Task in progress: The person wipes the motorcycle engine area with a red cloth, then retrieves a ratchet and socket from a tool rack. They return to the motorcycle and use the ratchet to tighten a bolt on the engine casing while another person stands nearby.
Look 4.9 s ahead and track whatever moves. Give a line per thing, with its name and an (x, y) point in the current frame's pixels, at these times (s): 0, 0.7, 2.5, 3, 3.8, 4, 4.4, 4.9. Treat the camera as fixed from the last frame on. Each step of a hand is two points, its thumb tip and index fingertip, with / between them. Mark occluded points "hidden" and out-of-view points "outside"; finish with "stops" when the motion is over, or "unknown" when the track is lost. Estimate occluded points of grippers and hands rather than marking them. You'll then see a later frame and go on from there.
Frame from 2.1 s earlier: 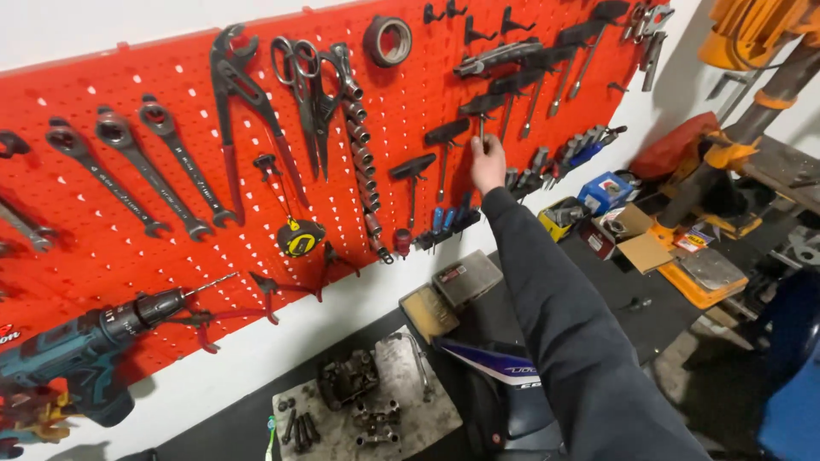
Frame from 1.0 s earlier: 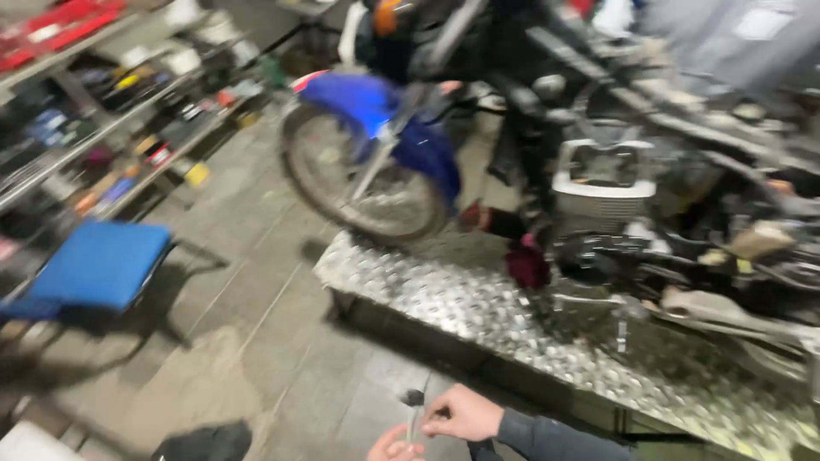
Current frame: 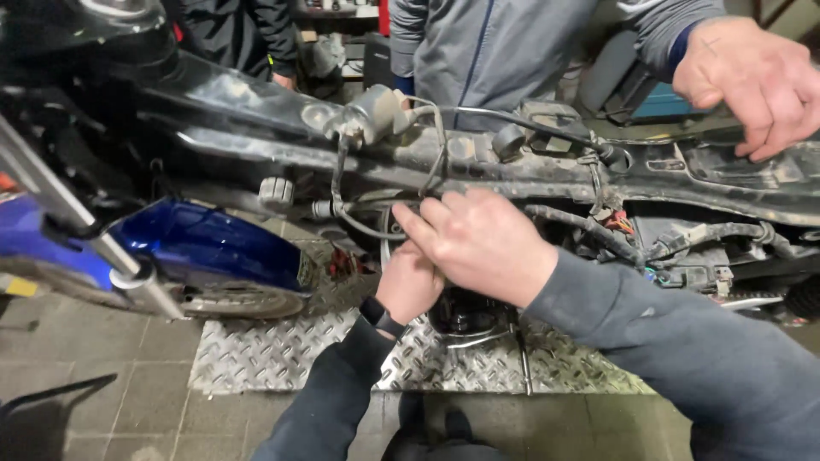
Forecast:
T-handle wrench with black grip: (445, 321) (427, 212) (349, 307) (350, 271) (355, 226) (371, 231) hidden hidden
left hand: (438, 258)/(437, 256) (440, 277)/(443, 272) (336, 342)/(348, 321) (401, 317)/(405, 312) (348, 291)/(342, 275) (359, 246)/(363, 219) (371, 233)/(351, 213) (382, 236)/(368, 197)
right hand: (428, 240)/(405, 205) (419, 223)/(408, 193) (324, 317)/(338, 269) (333, 240)/(362, 236) (351, 254)/(346, 228) (362, 251)/(352, 218) (312, 199)/(328, 138) (322, 204)/(350, 137)

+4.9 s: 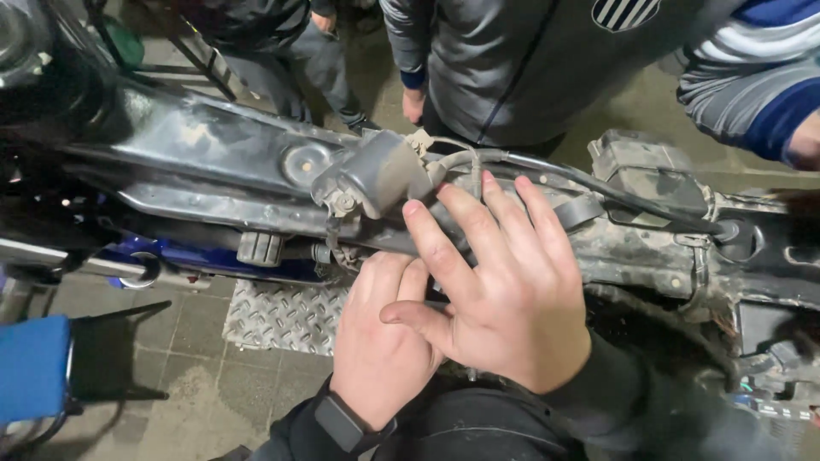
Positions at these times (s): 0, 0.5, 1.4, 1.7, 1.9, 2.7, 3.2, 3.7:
T-handle wrench with black grip: hidden hidden (454, 240) (460, 240) (458, 232) (432, 267) stops
left hand: (446, 302)/(428, 254) (459, 261)/(436, 229) (469, 247)/(432, 231) (482, 254)/(430, 262) (484, 249)/(426, 262) (414, 288)/(405, 256) (393, 291)/(395, 257) (419, 311)/(384, 255)
right hand: (376, 308)/(413, 200) (383, 283)/(410, 183) (462, 293)/(489, 244) (466, 279)/(472, 258) (461, 263)/(463, 249) (430, 281)/(437, 272) (435, 287)/(435, 281) (444, 294)/(449, 282)

